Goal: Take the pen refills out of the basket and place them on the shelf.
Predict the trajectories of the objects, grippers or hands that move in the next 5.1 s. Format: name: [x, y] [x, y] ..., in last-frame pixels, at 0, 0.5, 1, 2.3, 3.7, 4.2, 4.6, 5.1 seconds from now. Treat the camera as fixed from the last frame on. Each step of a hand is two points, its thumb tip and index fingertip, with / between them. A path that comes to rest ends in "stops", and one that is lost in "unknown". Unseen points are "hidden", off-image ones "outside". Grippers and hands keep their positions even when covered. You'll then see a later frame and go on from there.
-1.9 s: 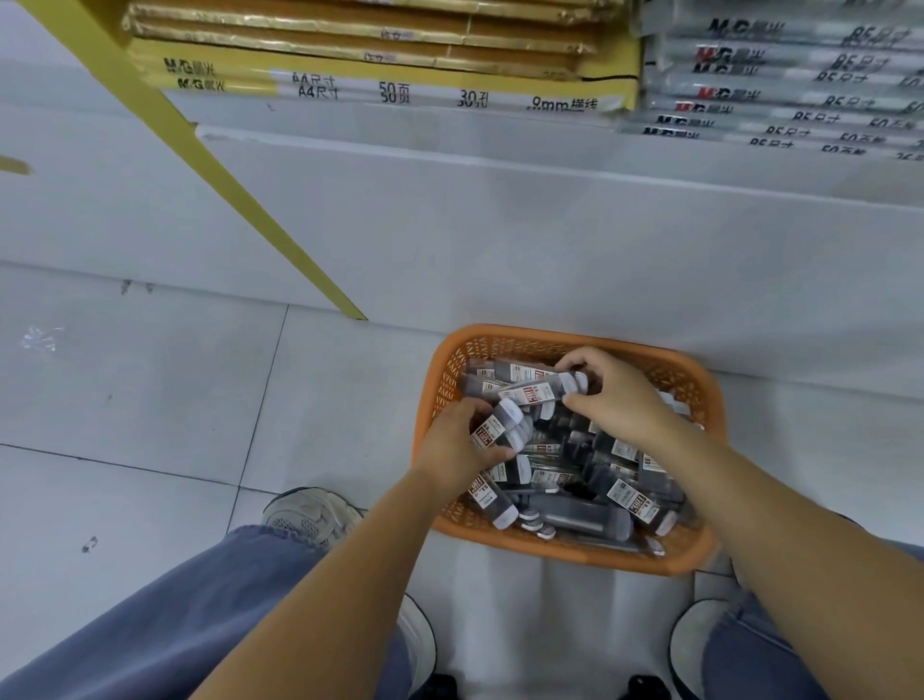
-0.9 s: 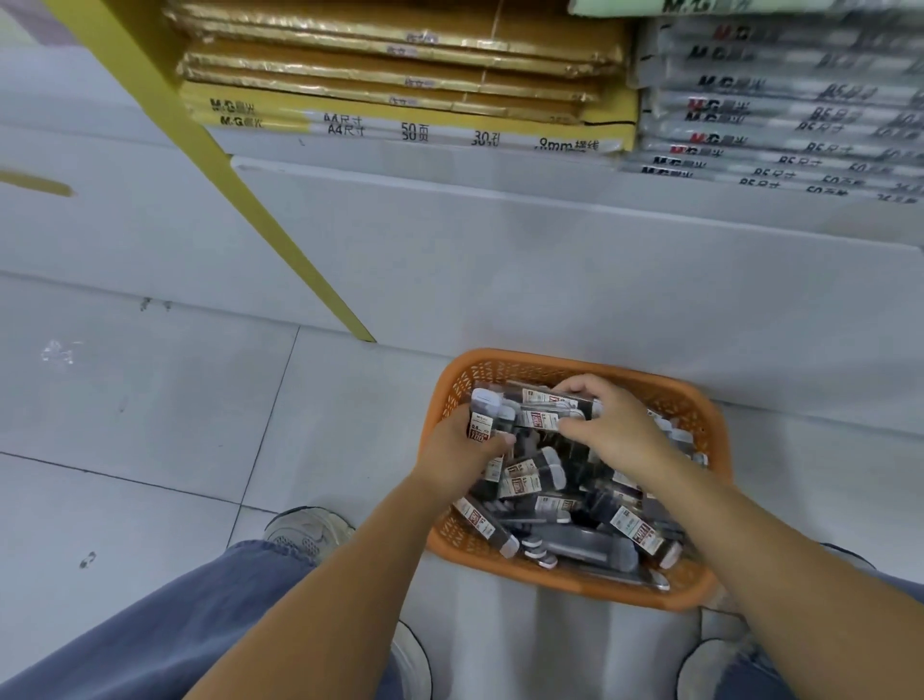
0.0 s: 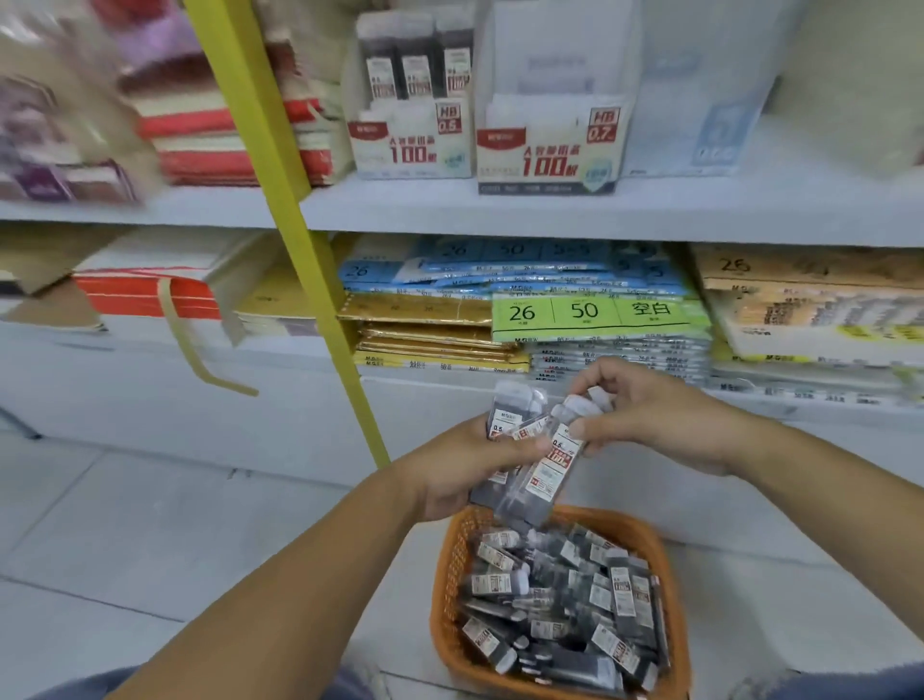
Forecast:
bunch of white-capped refill cases: [508, 437] [490, 340] [424, 262] [295, 157] [240, 174] [261, 171] [257, 188] [279, 189]
white-capped refill case: [550, 465] [541, 359] [506, 270] [420, 36] hidden hidden hidden hidden
white-capped refill case: hidden hidden hidden [352, 163] [379, 74] hidden hidden hidden
white-capped refill case: hidden hidden hidden [323, 93] [275, 121] [310, 110] outside [372, 76]
left hand: [556, 446]/[554, 435] [538, 336]/[540, 316] [486, 250]/[476, 224] [342, 129]/[338, 107] [280, 136]/[298, 141] [303, 132]/[326, 137] [274, 144]/[289, 162] [292, 166]/[299, 160]
right hand: [571, 435]/[569, 403] [554, 322]/[538, 264] [526, 224]/[533, 184] outside [370, 28]/[370, 6] [311, 52]/[297, 32] outside [365, 33]/[362, 7]

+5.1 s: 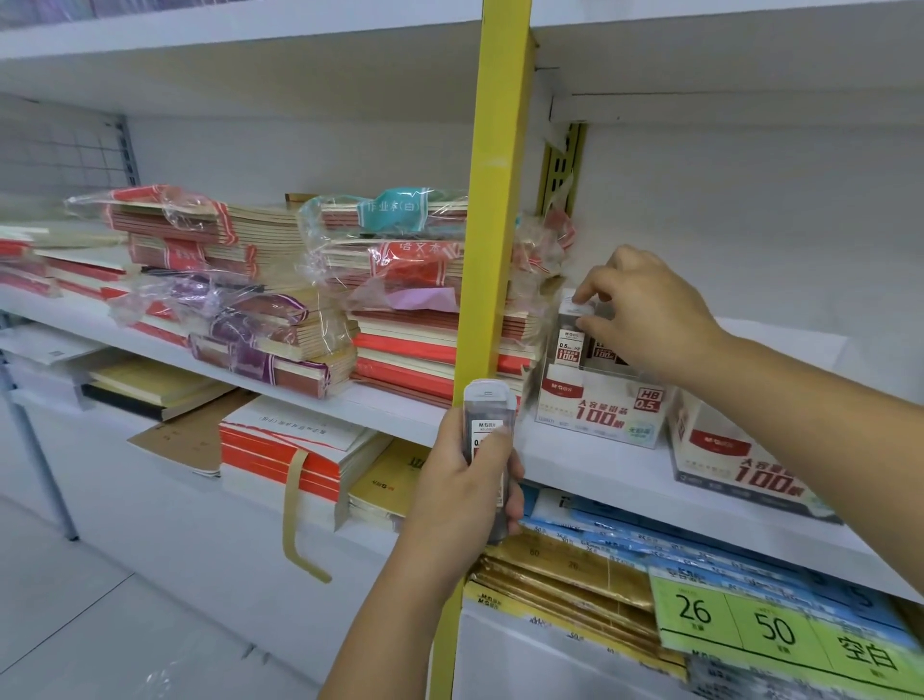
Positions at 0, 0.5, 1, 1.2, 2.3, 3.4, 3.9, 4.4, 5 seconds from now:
bunch of white-capped refill cases: [488, 445] [512, 442] [485, 439] [490, 434] [505, 432] hidden hidden hidden hidden
white-capped refill case: hidden [540, 453] [610, 298] [586, 314] hidden hidden hidden hidden hidden
white-capped refill case: hidden hidden hidden hidden [559, 400] [570, 342] hidden hidden hidden
white-capped refill case: hidden hidden hidden hidden hidden [516, 429] [628, 308] [581, 325] [582, 346]
left hand: [504, 424]/[517, 425] [564, 428]/[544, 410] [488, 417]/[505, 394] [492, 412]/[505, 391] [531, 426]/[531, 401] [522, 430]/[531, 408] [566, 412]/[559, 364] [580, 432]/[569, 367] [581, 472]/[569, 411]
right hand: [576, 311]/[575, 291] [526, 398]/[527, 374] [628, 255]/[629, 244] [589, 277]/[591, 258] [574, 354]/[569, 336] [586, 314]/[569, 299] [654, 265]/[660, 247] [590, 293]/[590, 272] [637, 302]/[615, 287]

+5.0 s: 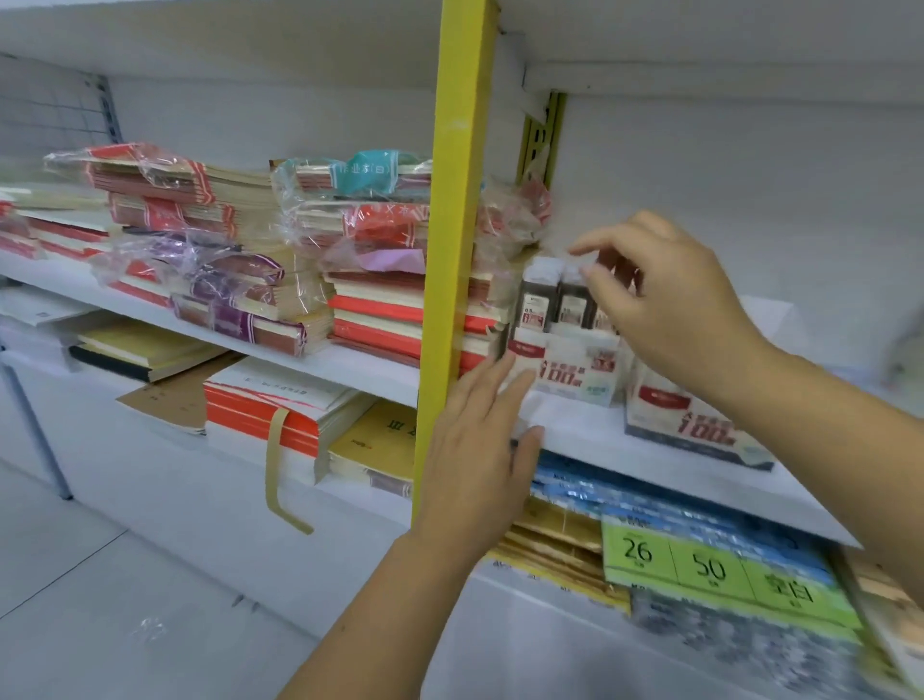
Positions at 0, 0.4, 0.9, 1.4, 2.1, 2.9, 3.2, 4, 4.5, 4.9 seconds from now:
bunch of mixed refill cases: hidden hidden hidden hidden hidden hidden outside outside [648, 648] [637, 594]
gray-capped refill case: hidden hidden hidden hidden hidden hidden hidden hidden [703, 664] [683, 611]
left hand: [535, 422]/[527, 367] outside outside outside outside outside outside outside [688, 653]/[671, 618] [677, 585]/[647, 545]
right hand: [586, 260]/[568, 247] outside outside outside outside outside outside outside [686, 607]/[674, 598] [664, 552]/[687, 538]

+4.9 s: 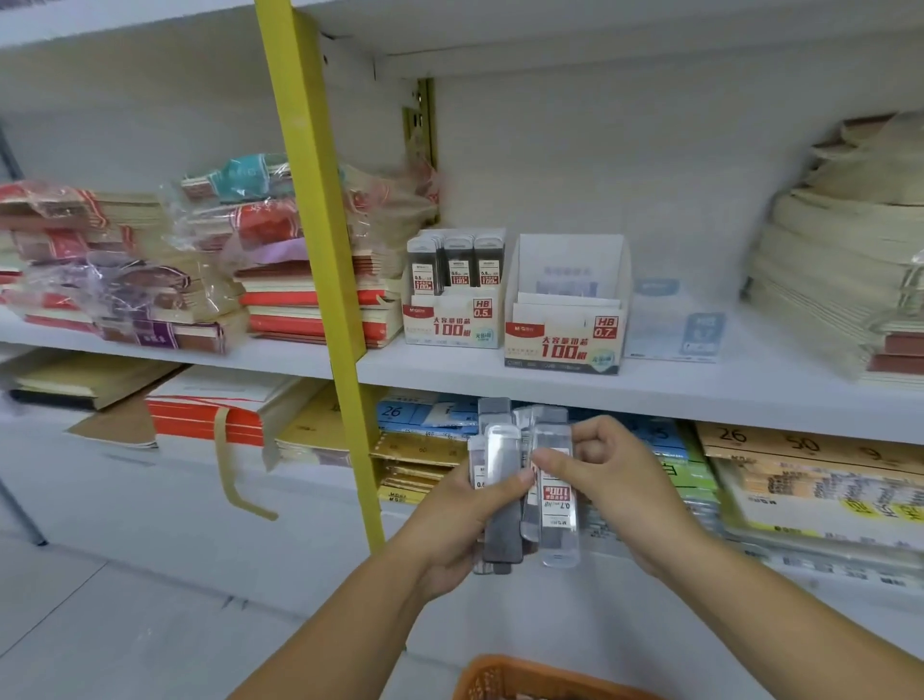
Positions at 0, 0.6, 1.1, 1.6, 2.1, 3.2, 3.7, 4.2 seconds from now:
bunch of mixed refill cases: [517, 488] [457, 464] [457, 384] [439, 338] [436, 337] [431, 344] [437, 343] [445, 345]
gray-capped refill case: [556, 495] [508, 462] [524, 344] [563, 217] [536, 275] [523, 267] hidden hidden
gray-capped refill case: hidden hidden [503, 385] [473, 320] [472, 323] [559, 197] [527, 265] [524, 266]
gray-capped refill case: hidden hidden hidden hidden hidden [449, 319] [455, 322] [471, 327]
left hand: [540, 472]/[531, 453] [491, 455]/[476, 428] [491, 369]/[476, 347] [466, 322]/[437, 306] [466, 322]/[433, 307] [458, 325]/[432, 312] [464, 327]/[437, 312] [478, 331]/[455, 314]
right hand: [530, 450]/[553, 437] [498, 476]/[507, 436] [533, 357]/[521, 323] [567, 200]/[576, 167] [526, 245]/[526, 232] [583, 165]/[569, 141] [521, 237]/[514, 226] [539, 227]/[526, 210]

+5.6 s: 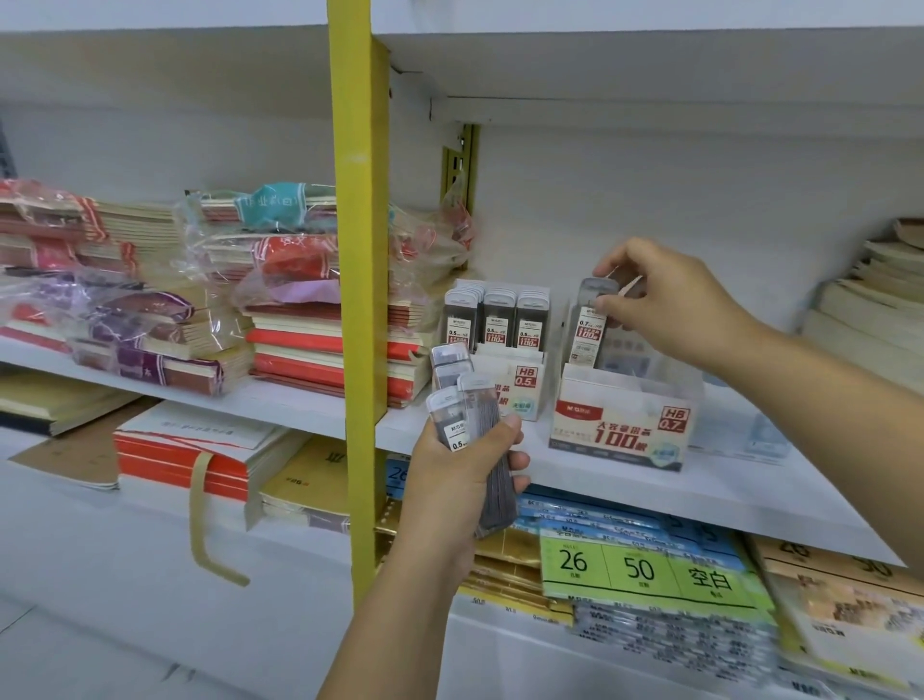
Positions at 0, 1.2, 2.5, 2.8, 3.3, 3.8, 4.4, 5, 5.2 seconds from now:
bunch of mixed refill cases: [471, 440] [546, 511] [407, 436] [408, 440] [430, 438] [471, 420] [423, 417] [416, 414] [416, 412]
white-capped refill case: hidden [599, 474] [493, 297] [499, 307] [487, 331] [487, 331] hidden hidden hidden
white-capped refill case: hidden hidden hidden hidden [439, 456] [512, 421] [503, 300] [500, 326] [497, 330]
left hand: [513, 415]/[498, 405] [609, 482]/[584, 476] [421, 413]/[430, 413] [427, 416]/[429, 409] [450, 418]/[448, 402] [494, 433]/[504, 403] [426, 408]/[442, 387] [422, 408]/[436, 389] [420, 408]/[434, 389]
right hand: [591, 297]/[594, 275] [628, 422]/[617, 414] [491, 264]/[489, 248] [497, 275]/[494, 254] [499, 290]/[488, 279] [525, 365]/[522, 368] [513, 259]/[515, 252] [500, 290]/[494, 279] [496, 295]/[494, 285]

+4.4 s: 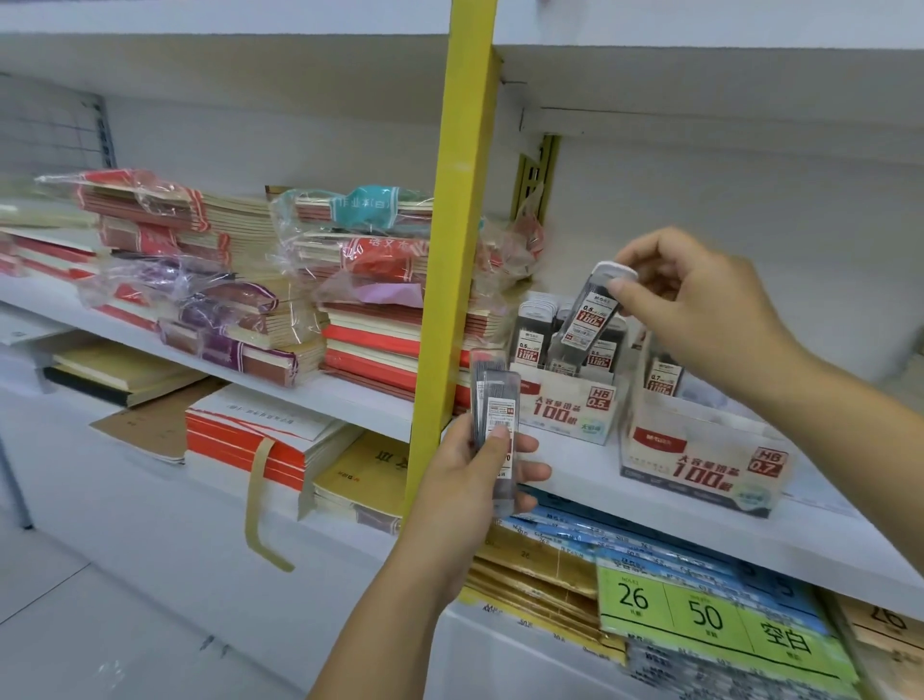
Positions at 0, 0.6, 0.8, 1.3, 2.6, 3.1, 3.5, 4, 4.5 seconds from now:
bunch of mixed refill cases: [495, 430] [489, 427] [488, 425] [517, 417] hidden hidden hidden hidden hidden
white-capped refill case: [591, 319] [573, 343] stops
gray-capped refill case: hidden hidden hidden [539, 439] [703, 338] [668, 376] stops
gray-capped refill case: hidden hidden hidden hidden [535, 417] [544, 424] [591, 431] [657, 475] [742, 330]
left hand: [499, 422]/[516, 401] [495, 421]/[511, 403] [493, 421]/[508, 403] [541, 431]/[555, 408] [546, 431]/[562, 407] [555, 437]/[569, 416] [597, 451]/[616, 438] [617, 450]/[626, 408] [674, 457]/[666, 382]
right hand: [607, 278]/[610, 271] [577, 307]/[571, 295] [572, 311]/[569, 301] [537, 395]/[535, 386] [698, 330]/[719, 280] [671, 359]/[660, 329] [653, 378]/[630, 337] [664, 472]/[677, 454] [740, 318]/[763, 272]

